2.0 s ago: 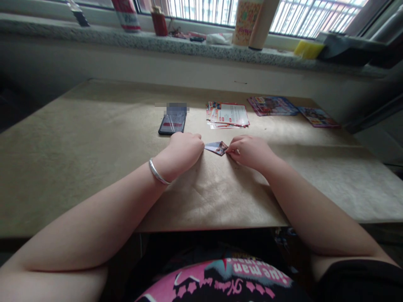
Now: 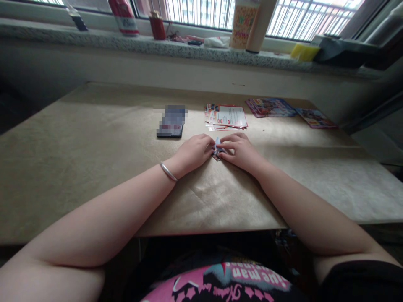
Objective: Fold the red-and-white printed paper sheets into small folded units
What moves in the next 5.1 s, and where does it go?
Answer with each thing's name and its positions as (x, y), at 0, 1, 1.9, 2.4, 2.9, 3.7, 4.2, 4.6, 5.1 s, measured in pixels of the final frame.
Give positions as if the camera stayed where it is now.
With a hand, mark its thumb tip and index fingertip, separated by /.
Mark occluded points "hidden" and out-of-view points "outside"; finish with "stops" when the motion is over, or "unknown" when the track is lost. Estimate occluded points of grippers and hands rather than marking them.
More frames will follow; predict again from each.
left hand: (213, 149)/(215, 147) (209, 155)/(211, 158) (213, 155)/(215, 153) (217, 153)/(211, 151) (211, 147)/(211, 143) (211, 152)/(212, 151) (210, 146)/(212, 147) (211, 148)/(213, 150) (207, 148)/(206, 151)
right hand: (219, 154)/(216, 148) (214, 157)/(214, 141) (217, 151)/(216, 138) (224, 146)/(219, 137) (221, 151)/(217, 143) (221, 151)/(219, 151) (221, 147)/(217, 148) (223, 148)/(216, 150) (228, 148)/(221, 151)

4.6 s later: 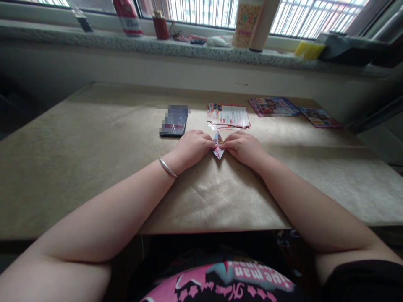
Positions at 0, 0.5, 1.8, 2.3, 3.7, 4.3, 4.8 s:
small folded printed paper: (218, 147) (218, 148) (222, 149) (222, 151) (227, 150) (227, 152) (223, 152)
left hand: (213, 147)/(215, 149) (209, 147)/(209, 150) (215, 150)/(218, 149) (215, 148)/(219, 148) (216, 152)/(223, 152) (220, 154)/(221, 149) (219, 150)/(217, 141)
right hand: (226, 147)/(219, 149) (230, 147)/(224, 150) (225, 147)/(225, 143) (223, 147)/(224, 143) (230, 149)/(223, 143) (228, 147)/(227, 144) (222, 149)/(224, 139)

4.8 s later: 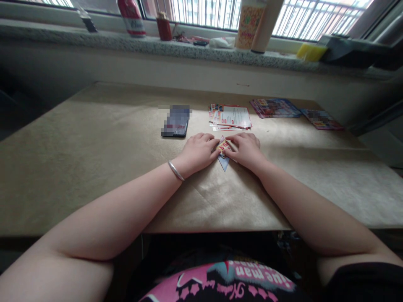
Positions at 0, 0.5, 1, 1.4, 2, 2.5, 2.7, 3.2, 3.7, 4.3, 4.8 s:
left hand: (221, 150)/(219, 142) (219, 150)/(219, 141) (217, 146)/(217, 145) (217, 146)/(220, 147) (216, 149)/(219, 150) (210, 147)/(213, 151) (210, 148)/(213, 151) (215, 150)/(215, 152) (217, 157)/(225, 150) (218, 154)/(218, 151) (214, 154)/(209, 152)
right hand: (224, 150)/(226, 140) (223, 151)/(223, 139) (223, 146)/(225, 147) (225, 146)/(222, 148) (229, 149)/(221, 150) (234, 148)/(228, 151) (235, 149)/(229, 152) (222, 161)/(223, 147) (230, 154)/(225, 148) (230, 151)/(227, 152) (237, 150)/(236, 152)

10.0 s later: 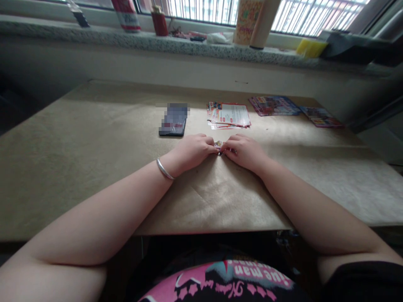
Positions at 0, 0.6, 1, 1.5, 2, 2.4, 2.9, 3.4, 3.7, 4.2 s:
right hand: (224, 151)/(222, 153) (227, 146)/(224, 148) (229, 147)/(225, 148) (229, 148)/(225, 150) (230, 148)/(225, 150) (230, 148)/(225, 150) (230, 147)/(224, 149) (234, 147)/(228, 150) (238, 145)/(232, 150) (232, 148)/(227, 148)

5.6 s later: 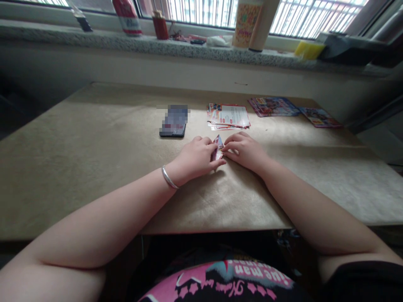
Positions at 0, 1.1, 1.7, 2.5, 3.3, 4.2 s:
left hand: (225, 162)/(217, 150) (214, 149)/(213, 151) (215, 152)/(214, 153) stops

